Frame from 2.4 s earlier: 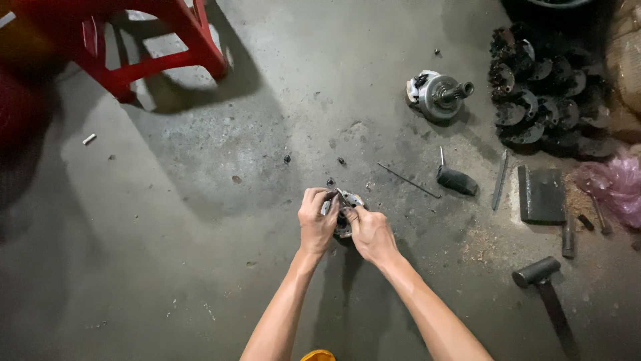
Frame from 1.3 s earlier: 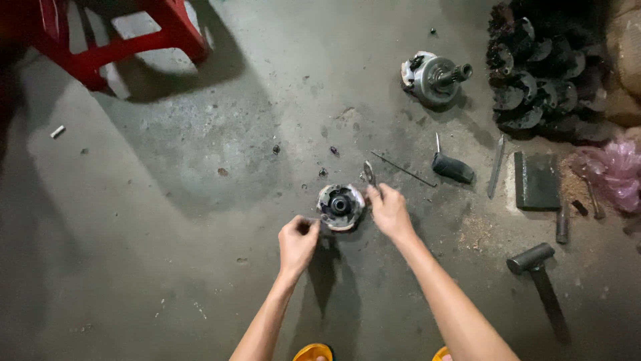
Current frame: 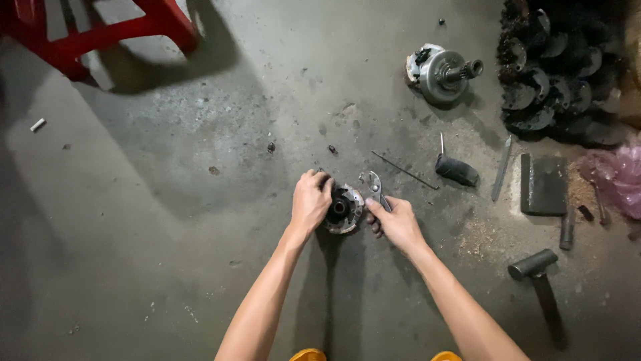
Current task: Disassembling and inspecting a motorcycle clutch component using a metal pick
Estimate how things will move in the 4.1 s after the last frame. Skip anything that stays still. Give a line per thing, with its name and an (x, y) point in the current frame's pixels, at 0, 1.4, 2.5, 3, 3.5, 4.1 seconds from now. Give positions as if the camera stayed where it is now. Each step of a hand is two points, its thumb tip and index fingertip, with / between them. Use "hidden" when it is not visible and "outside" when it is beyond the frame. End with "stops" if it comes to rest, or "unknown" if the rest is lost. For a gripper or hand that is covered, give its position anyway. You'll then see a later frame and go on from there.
round clutch shoe assembly: (340, 209) (347, 221) (346, 219) (345, 211) stops
metal pliers: (379, 193) (368, 209) (374, 208) (350, 176) (408, 165) (354, 203)
left hand: (331, 179)/(330, 181) (341, 211)/(340, 202) (341, 207)/(338, 203) (358, 236)/(330, 194) (307, 191)/(304, 186) (316, 188)/(314, 185)
right hand: (369, 200)/(371, 213) (356, 201)/(363, 215) (360, 199)/(370, 205) (352, 179)/(359, 187) (392, 175)/(387, 175) (354, 209)/(351, 225)

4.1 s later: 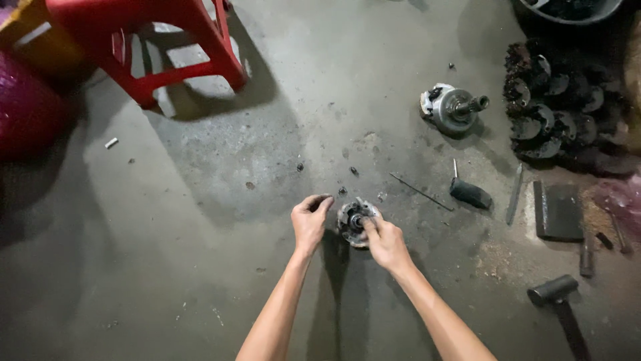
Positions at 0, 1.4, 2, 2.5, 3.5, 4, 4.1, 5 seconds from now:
metal pliers: (366, 217) (374, 215) (378, 215) (383, 222) (383, 210) (377, 227) stops
tiny metal retaining clip: (332, 198) (349, 208) (365, 218) hidden hidden hidden hidden hidden
left hand: (332, 202)/(331, 199) (350, 211)/(350, 210) (367, 223)/(368, 216) (347, 216)/(346, 213) (349, 207)/(344, 209) (352, 220)/(350, 212) (354, 221)/(351, 215) (358, 226)/(353, 222)
right hand: (365, 222)/(362, 237) (361, 220)/(365, 233) (363, 221)/(368, 224) (383, 225)/(378, 237) (388, 216)/(384, 231) (376, 217)/(374, 228) (373, 218)/(373, 232) (373, 219)/(378, 231)

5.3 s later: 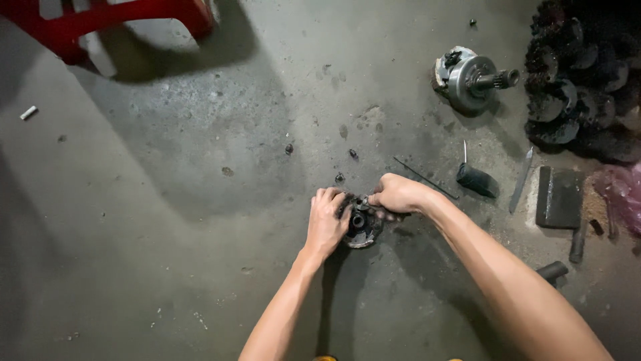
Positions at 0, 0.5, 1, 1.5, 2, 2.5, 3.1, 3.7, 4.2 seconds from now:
round clutch shoe assembly: (359, 223) (357, 223) (357, 222) (355, 219) (355, 214) (350, 198) (355, 188) stops
metal pliers: (376, 208) (373, 211) (375, 212) (374, 207) (374, 201) (363, 180) (416, 174) (358, 221) (366, 225)
small black spring: (340, 178) (340, 178) (340, 178) (340, 178) (340, 178) (340, 178) (332, 159) (355, 223) (369, 238)
left hand: (353, 208)/(351, 201) (351, 209)/(346, 206) (350, 209)/(347, 204) (350, 208)/(349, 200) (354, 205)/(341, 186) (351, 225)/(338, 182) (323, 156)/(325, 144) (346, 214)/(339, 197) (361, 233)/(360, 219)
right hand: (372, 201)/(380, 215) (369, 205)/(373, 223) (370, 201)/(374, 214) (370, 198)/(374, 211) (370, 195)/(374, 208) (363, 184)/(368, 191) (411, 181)/(405, 190) (362, 229)/(370, 243) (369, 233)/(378, 246)

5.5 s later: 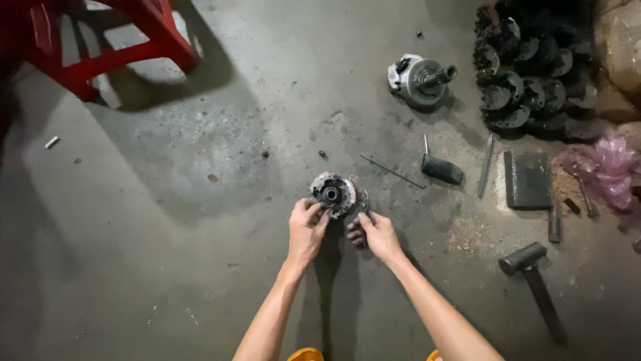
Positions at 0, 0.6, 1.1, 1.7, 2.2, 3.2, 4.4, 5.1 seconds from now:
round clutch shoe assembly: (333, 195) (333, 193) (333, 196) (333, 196) (333, 196) (333, 196) (321, 185) (321, 186)
metal pliers: (367, 209) (355, 207) (389, 189) (337, 208) (331, 220) (335, 218) (355, 203) (339, 200)
small black spring: (265, 154) (265, 154) (265, 154) (303, 179) (314, 210) (324, 208) (321, 197) hidden
left hand: (328, 213)/(326, 210) (338, 212)/(334, 210) (297, 185)/(286, 172) (308, 185)/(303, 176) (321, 220)/(319, 209) (329, 216)/(328, 205) (329, 197)/(327, 199) (331, 201)/(327, 200)
right hand: (362, 214)/(355, 223) (358, 215)/(353, 229) (368, 197)/(370, 200) (341, 214)/(338, 226) (332, 227)/(345, 241) (325, 231)/(338, 245) (354, 211)/(350, 222) (340, 208)/(345, 222)

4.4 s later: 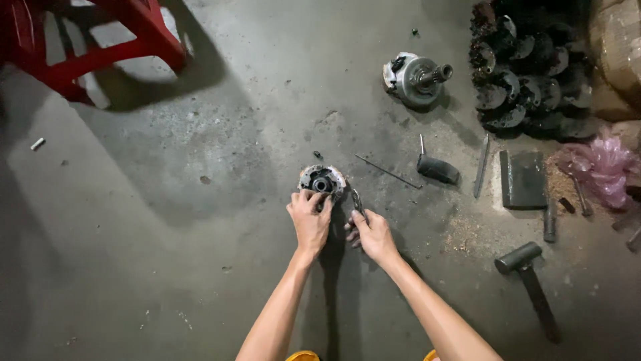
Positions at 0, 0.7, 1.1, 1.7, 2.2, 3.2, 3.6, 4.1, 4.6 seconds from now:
metal pliers: (358, 205) (340, 201) (396, 183) (343, 197) (336, 221) (339, 228) (355, 174) (344, 196) (353, 191)
small black spring: (317, 154) (317, 154) (317, 154) (308, 169) (320, 207) (329, 216) (305, 222) (307, 168) (317, 189)
left hand: (331, 198)/(328, 201) (333, 203)/(329, 202) (314, 176)/(311, 164) (310, 179)/(309, 164) (321, 214)/(318, 203) (332, 224)/(330, 212) (303, 225)/(301, 223) (310, 172)/(307, 170) (323, 193)/(319, 193)
right hand: (356, 212)/(352, 224) (342, 210)/(347, 224) (385, 180)/(381, 186) (347, 201)/(344, 219) (338, 225)/(347, 242) (334, 238)/(350, 247) (354, 183)/(355, 190) (344, 202)/(337, 215) (352, 197)/(346, 211)

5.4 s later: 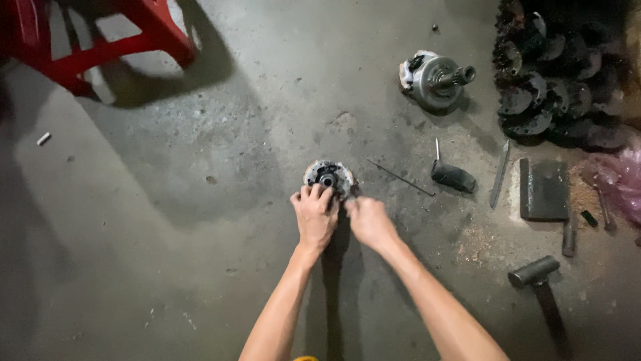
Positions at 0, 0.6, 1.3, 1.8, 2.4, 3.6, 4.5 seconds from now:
round clutch shoe assembly: (327, 183) (334, 202) (341, 211) (344, 211) (342, 213) (346, 221) (339, 222)
metal pliers: (352, 199) (398, 223) stops
long thin metal pick: (401, 178) (418, 194) (355, 200) (341, 222) (333, 221) hidden hidden
left hand: (336, 199)/(334, 196) (334, 225)/(322, 174) (320, 221)/(309, 199) (329, 218)/(322, 201) (326, 218)/(320, 207) (333, 211)/(326, 208) (334, 213)/(325, 211)
right hand: (350, 208)/(349, 218) (401, 192)/(408, 182) (360, 203)/(370, 206) (353, 236)/(353, 235) (343, 230)/(339, 230) (319, 198)/(323, 206) (306, 186)/(311, 190)

